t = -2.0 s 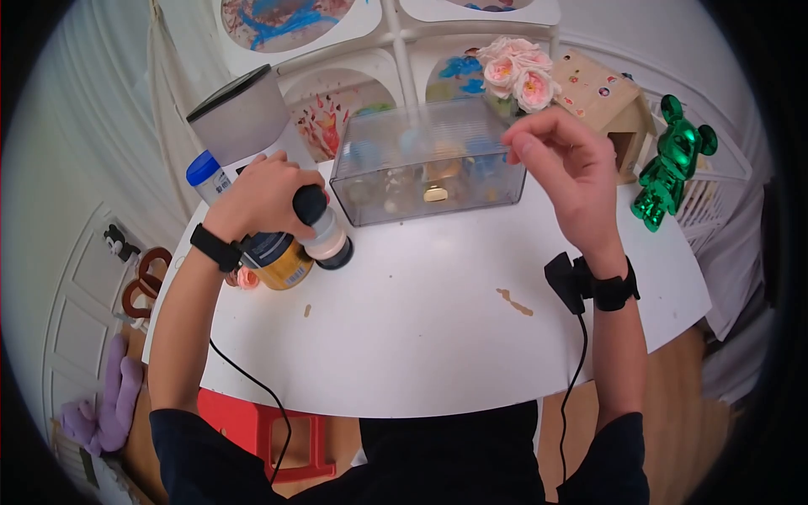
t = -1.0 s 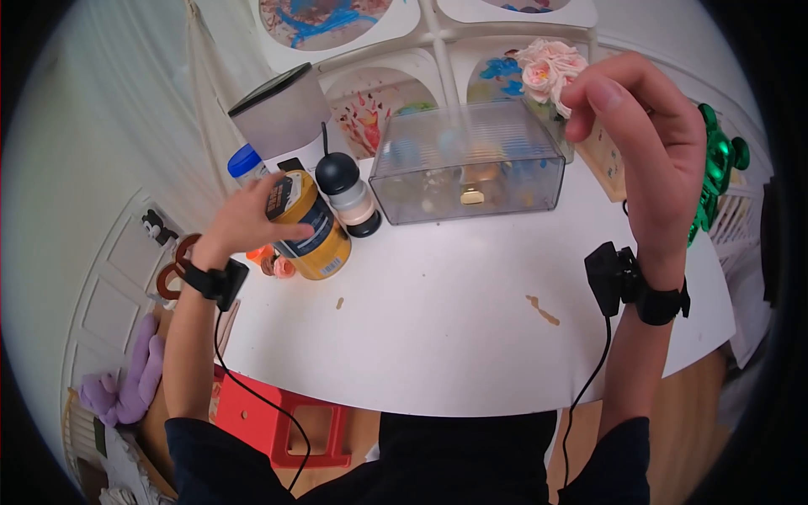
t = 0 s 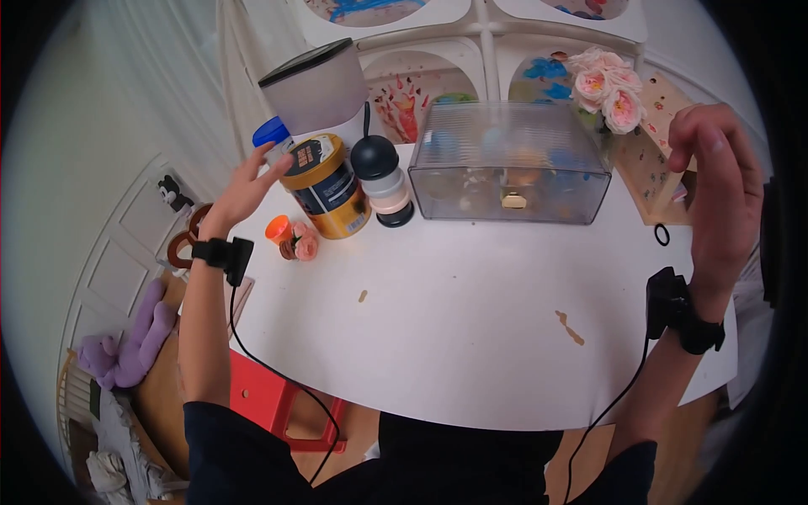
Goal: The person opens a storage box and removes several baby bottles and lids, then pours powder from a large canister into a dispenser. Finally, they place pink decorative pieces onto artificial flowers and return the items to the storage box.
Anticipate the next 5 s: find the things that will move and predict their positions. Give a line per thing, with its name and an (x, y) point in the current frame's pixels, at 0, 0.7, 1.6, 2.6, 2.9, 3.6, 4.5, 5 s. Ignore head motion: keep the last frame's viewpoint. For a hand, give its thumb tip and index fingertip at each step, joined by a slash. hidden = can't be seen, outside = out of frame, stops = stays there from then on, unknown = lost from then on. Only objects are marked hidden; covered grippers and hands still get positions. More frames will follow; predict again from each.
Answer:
small pair of pink artificial flowers: (300, 242) (298, 247) (498, 258) (510, 273) (513, 276) (509, 278) (504, 271) (504, 271)
small orange cup of pink decorative pieces: (279, 230) (279, 230) (279, 230) (279, 230) (279, 230) (279, 230) (279, 230) (308, 247)
left hand: (291, 161)/(271, 147) (299, 269)/(297, 232) (493, 305)/(485, 253) (488, 332)/(488, 272) (486, 332)/(487, 271) (482, 326)/(500, 253) (289, 230)/(260, 217) (322, 256)/(306, 236)
right hand: (703, 125)/(679, 141) (706, 128)/(681, 138) (593, 146)/(582, 151) (601, 137)/(593, 141) (606, 134)/(600, 141) (544, 206)/(540, 188) (546, 218)/(539, 191) (505, 280)/(511, 234)

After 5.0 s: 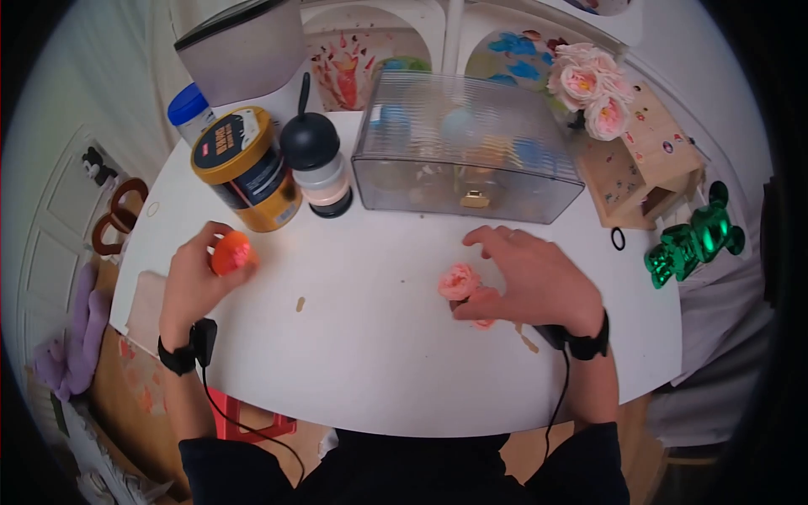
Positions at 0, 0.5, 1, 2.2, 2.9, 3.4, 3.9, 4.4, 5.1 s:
small pair of pink artificial flowers: (466, 293) (493, 248) (496, 243) (500, 251) stops
small orange cup of pink decorative pieces: (234, 255) (438, 285) (457, 288) (469, 303) stops
left hand: (251, 266)/(231, 239) (440, 314)/(445, 260) (459, 321)/(467, 261) (442, 322)/(453, 309) (494, 258)/(509, 243) (511, 250)/(519, 241) (501, 247)/(517, 238) (474, 261)/(494, 245) (449, 310)/(457, 305)
right hand: (466, 301)/(474, 245) (486, 268)/(485, 223) (507, 277)/(517, 216) (473, 329)/(483, 282) (481, 327)/(487, 299) (479, 337)/(476, 310) (477, 337)/(477, 311) (476, 339)/(482, 320) (538, 267)/(540, 244)

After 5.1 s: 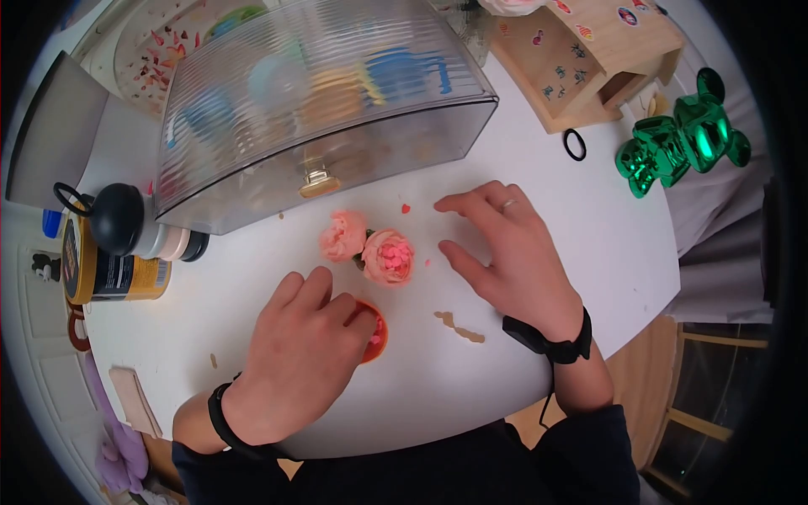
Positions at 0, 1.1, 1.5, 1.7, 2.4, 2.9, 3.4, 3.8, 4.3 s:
left hand: (341, 340)/(347, 333) (332, 345)/(343, 329) (349, 297)/(363, 273) (371, 275)/(391, 255) (377, 270)/(395, 248) (369, 274)/(396, 248) (329, 354)/(338, 343) (336, 347)/(343, 340) (332, 347)/(341, 342)
right hand: (453, 242)/(446, 209) (401, 253)/(400, 241) (418, 248)/(419, 240) (414, 254)/(415, 246) (419, 258)/(419, 252) (419, 258)/(419, 252) (423, 252)/(421, 247) (423, 253)/(418, 248) (423, 258)/(419, 253)

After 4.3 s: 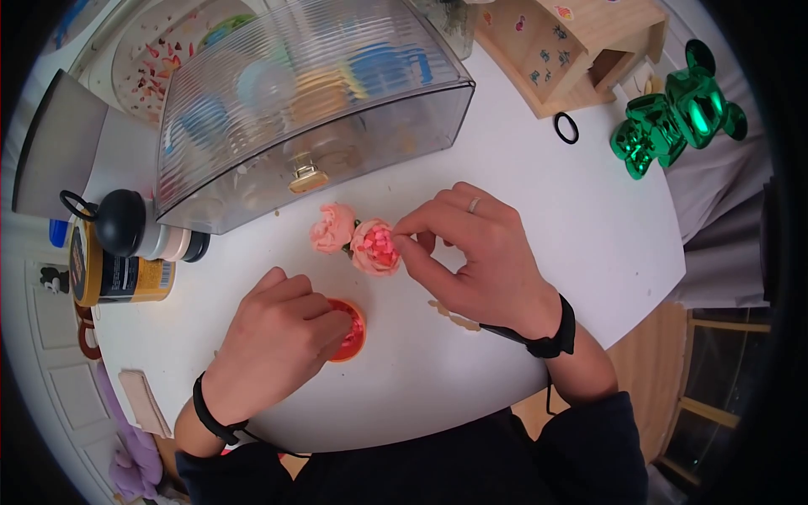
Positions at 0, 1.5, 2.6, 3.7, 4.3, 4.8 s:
left hand: (327, 338)/(334, 331) (323, 259)/(336, 234) (301, 271)/(293, 244) (308, 265)/(305, 235) (314, 301)/(323, 283) (316, 340)/(303, 332)
right hand: (409, 245)/(403, 239) (433, 239)/(434, 234) (395, 293)/(400, 291) (401, 291)/(394, 286) (403, 274)/(390, 276) (353, 255)/(335, 252)

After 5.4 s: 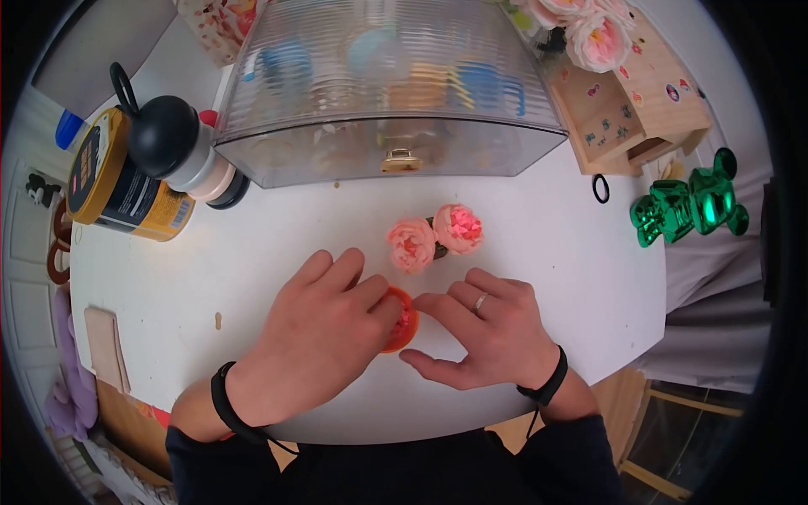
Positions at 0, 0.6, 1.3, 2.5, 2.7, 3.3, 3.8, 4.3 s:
small orange cup of pink decorative pieces: (394, 319) (394, 319) (394, 319) (394, 319) (394, 319) (394, 319) (394, 319) (370, 316)
left hand: (377, 327)/(380, 313) (383, 324)/(373, 323) (374, 333)/(368, 325) (401, 245)/(416, 226) (402, 250)/(414, 230) (408, 259)/(412, 241) (393, 253)/(409, 232) (332, 282)/(345, 230)
right hand: (415, 338)/(435, 314) (409, 344)/(426, 306) (405, 343)/(416, 301) (405, 336)/(416, 307) (408, 333)/(420, 309) (408, 333)/(421, 311) (408, 334)/(421, 313) (407, 341)/(406, 316)

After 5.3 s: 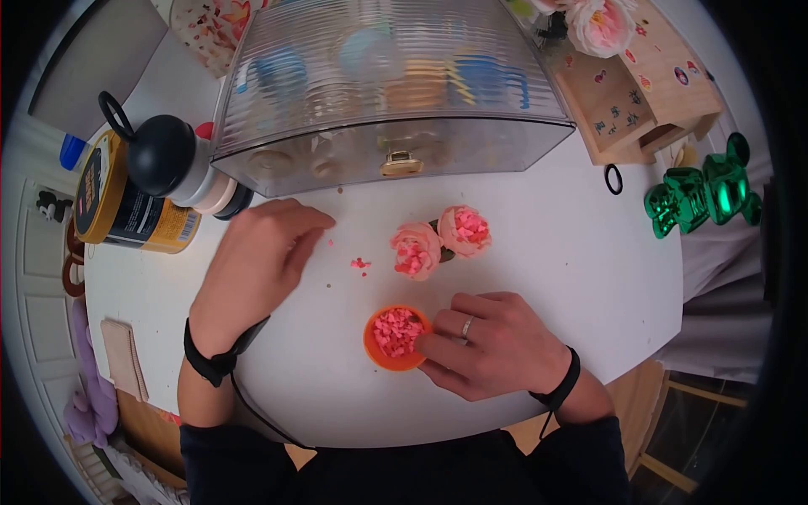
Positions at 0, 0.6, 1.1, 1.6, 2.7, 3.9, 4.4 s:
small orange cup of pink decorative pieces: (398, 337) (397, 336) (399, 333) (401, 330) (405, 326) (540, 203) (527, 199)
left hand: (313, 239)/(326, 226) (353, 273)/(361, 260) (354, 273)/(357, 264) (395, 252)/(410, 234) (394, 338)/(399, 331) (364, 318)/(370, 294) (381, 304)/(384, 283)
right hand: (433, 356)/(441, 348) (432, 353)/(441, 348) (431, 351)/(441, 346) (421, 353)/(433, 339) (419, 353)/(442, 294) (540, 258)/(534, 142) (534, 250)/(507, 127)

